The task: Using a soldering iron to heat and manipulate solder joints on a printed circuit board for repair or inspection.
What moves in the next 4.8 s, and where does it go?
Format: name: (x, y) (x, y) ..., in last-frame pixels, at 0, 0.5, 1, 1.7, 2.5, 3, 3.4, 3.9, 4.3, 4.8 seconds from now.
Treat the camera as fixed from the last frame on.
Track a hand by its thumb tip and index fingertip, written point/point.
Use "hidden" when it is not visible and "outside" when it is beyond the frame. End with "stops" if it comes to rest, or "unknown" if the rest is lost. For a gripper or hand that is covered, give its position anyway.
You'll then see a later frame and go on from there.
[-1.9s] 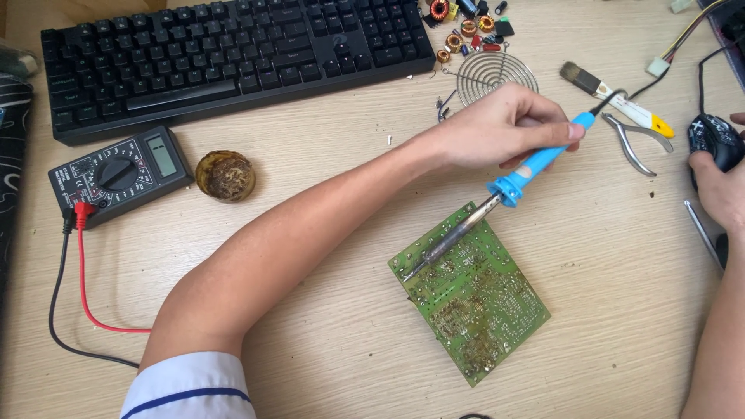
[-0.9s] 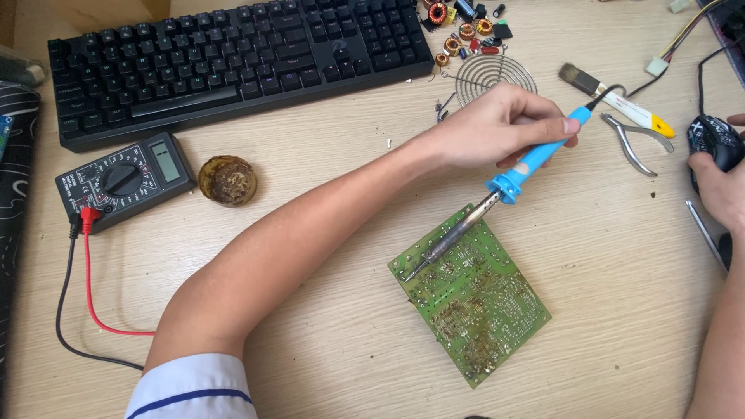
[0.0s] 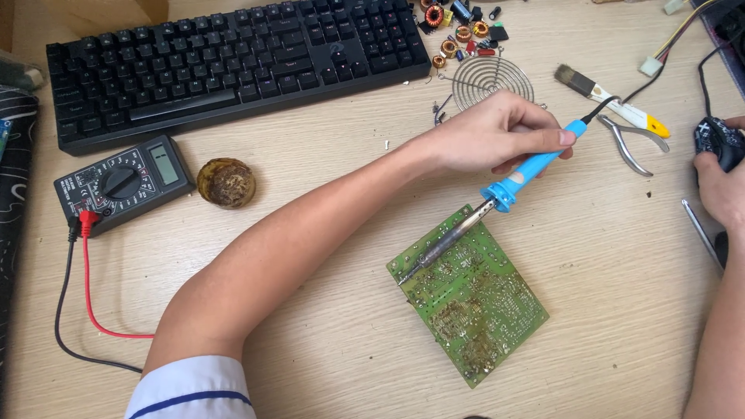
blue-handled soldering iron: (498, 197) (498, 192) (498, 187) (497, 193) (498, 189) (500, 193) (508, 201) (513, 202) stops
black patterned computer mouse: (722, 149) (718, 147) (714, 145) (715, 148) (713, 146) (707, 156) (695, 173) (695, 173) hidden hidden
left hand: (573, 143)/(554, 166) (573, 134)/(557, 160) (571, 126)/(565, 152) (570, 138)/(554, 161) (572, 132)/(558, 157) (573, 134)/(561, 158) (588, 144)/(557, 164) (376, 218)/(351, 248) (404, 312)/(413, 297) (411, 298)/(410, 296)

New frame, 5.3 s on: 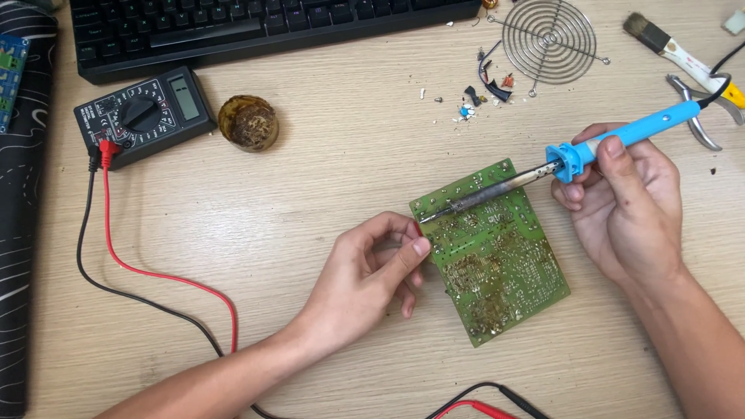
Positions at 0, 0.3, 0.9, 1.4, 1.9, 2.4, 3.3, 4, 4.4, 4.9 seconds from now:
blue-handled soldering iron: (562, 163) (559, 164) (563, 163) (574, 157) (574, 160) (615, 143) (620, 145) (620, 145) (606, 142) (584, 145)
green printed circuit board: (491, 250) (491, 250) (489, 250) (488, 253) (489, 252) (483, 260) (446, 259) stops
left hand: (428, 246)/(423, 250) (428, 242)/(420, 251) (426, 240)/(426, 246) (421, 238)/(429, 233) (454, 311)/(413, 218) (464, 244)/(445, 194) (459, 222)/(444, 191) (461, 225)/(443, 203) (462, 223)/(443, 205) (460, 224)/(437, 205)
right hand: (604, 142)/(583, 146) (601, 144)/(578, 147) (608, 143)/(583, 146) (621, 136)/(595, 142) (621, 140)/(595, 143) (666, 125)/(642, 127) (673, 128)/(650, 132) (671, 128)/(649, 131) (655, 125)/(630, 128) (628, 128)/(608, 134)

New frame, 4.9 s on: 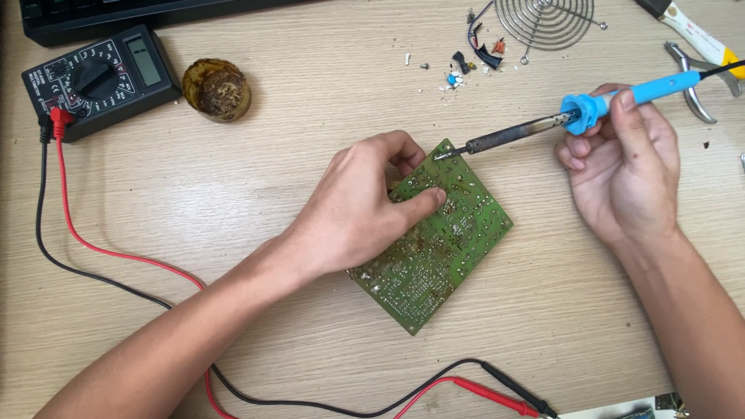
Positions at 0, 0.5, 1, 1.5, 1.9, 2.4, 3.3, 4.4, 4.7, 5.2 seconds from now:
left hand: (444, 198)/(421, 178) (442, 198)/(413, 175) (441, 195)/(411, 182) (437, 195)/(410, 180) (437, 195)/(412, 175) (439, 195)/(410, 175) (439, 195)/(417, 177) (439, 194)/(412, 179) (438, 193)/(407, 178) (416, 176)/(423, 178)
right hand: (623, 95)/(601, 103) (609, 98)/(588, 118) (608, 99)/(591, 122) (609, 98)/(589, 121) (609, 98)/(587, 118) (610, 99)/(590, 121) (612, 99)/(591, 114) (610, 99)/(592, 114) (610, 99)/(592, 114) (617, 96)/(596, 111)

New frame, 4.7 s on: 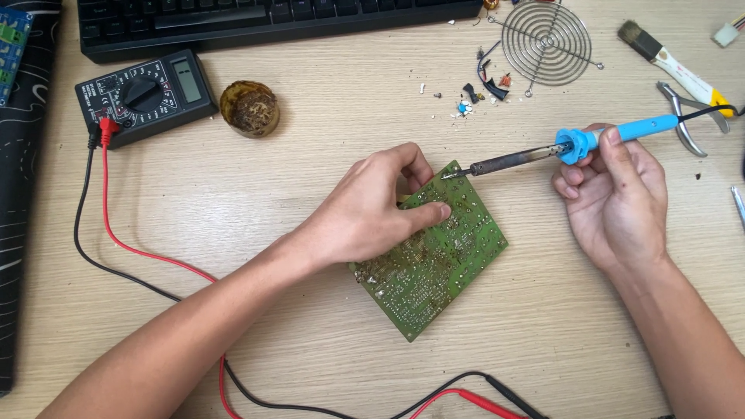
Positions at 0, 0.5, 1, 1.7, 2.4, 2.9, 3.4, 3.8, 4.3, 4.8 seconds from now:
blue-handled soldering iron: (568, 145) (573, 145) (568, 147) (566, 147) (580, 152) (581, 154) (565, 165) (548, 175) (551, 182) (559, 209)
green printed circuit board: (427, 250) (427, 249) (431, 253) (433, 257) (417, 274) (416, 274) (430, 273) (431, 277) (441, 273) (442, 283)
left hand: (449, 210)/(421, 194) (430, 193)/(435, 196) (428, 184)/(429, 194) (432, 189)/(420, 204) (431, 198)/(433, 212) (434, 197)/(435, 206) (393, 248)/(404, 205) (382, 254)/(391, 210) (381, 284)/(385, 216) (397, 366)/(382, 228)
right hand: (607, 131)/(591, 144) (614, 129)/(595, 141) (609, 132)/(589, 136) (607, 131)/(588, 138) (621, 129)/(600, 136) (621, 133)/(601, 137) (598, 153)/(588, 153) (578, 164)/(573, 167) (580, 173)/(581, 174) (589, 209)/(582, 193)

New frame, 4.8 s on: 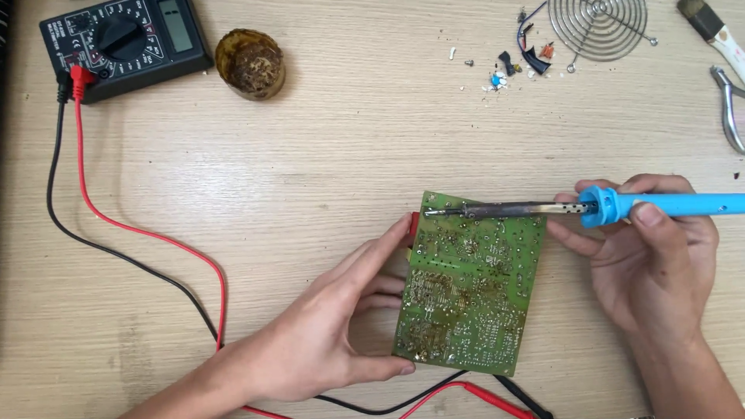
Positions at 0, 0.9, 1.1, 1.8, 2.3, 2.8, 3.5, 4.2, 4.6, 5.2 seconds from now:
blue-handled soldering iron: (597, 206) (601, 213) (598, 214) (599, 216) (611, 216) (602, 214) (606, 216) (597, 216) (587, 216) (585, 214)
left hand: (412, 368)/(405, 219) (431, 374)/(421, 224) (435, 378)/(427, 228) (432, 379)/(425, 239) (430, 378)/(425, 237) (432, 379)/(424, 235) (433, 377)/(422, 235) (405, 273)/(417, 255) (413, 266)/(403, 272) (415, 263)/(408, 269)
right hand: (635, 209)/(626, 190) (641, 212)/(627, 193) (637, 211)/(626, 193) (637, 215)/(622, 195) (657, 210)/(645, 194) (644, 211)/(631, 191) (652, 213)/(638, 192) (641, 213)/(625, 191) (630, 212)/(612, 193) (624, 210)/(609, 192)

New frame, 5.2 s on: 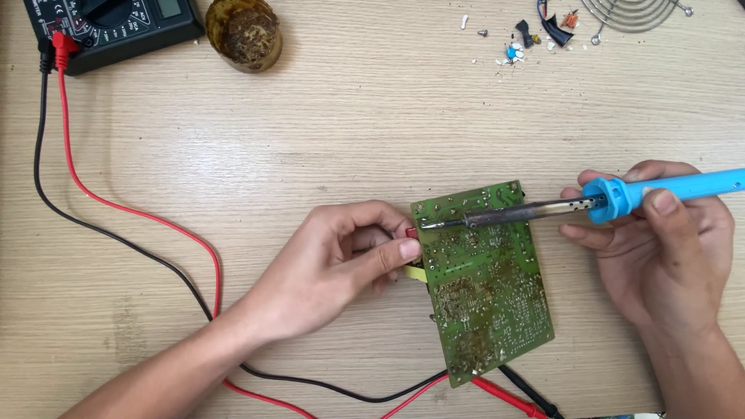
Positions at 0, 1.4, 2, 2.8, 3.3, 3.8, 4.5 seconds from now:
blue-handled soldering iron: (604, 200) (617, 194) (646, 192) (694, 208) (728, 207) (670, 214) (631, 225)
green printed circuit board: (483, 279) (482, 285) (475, 289) (464, 306) (452, 307) (445, 346) (415, 350)
left hand: (418, 249)/(410, 255) (429, 391)/(418, 217) (460, 372)/(439, 213) (455, 253)/(488, 225) outside/(480, 225) (469, 272)/(438, 301) (472, 293)/(470, 302)
right hand: (649, 196)/(631, 177) (668, 191)/(644, 170) (709, 186)/(681, 164) outside/(721, 178) outside (723, 190)/(687, 179) (673, 204)/(633, 196)

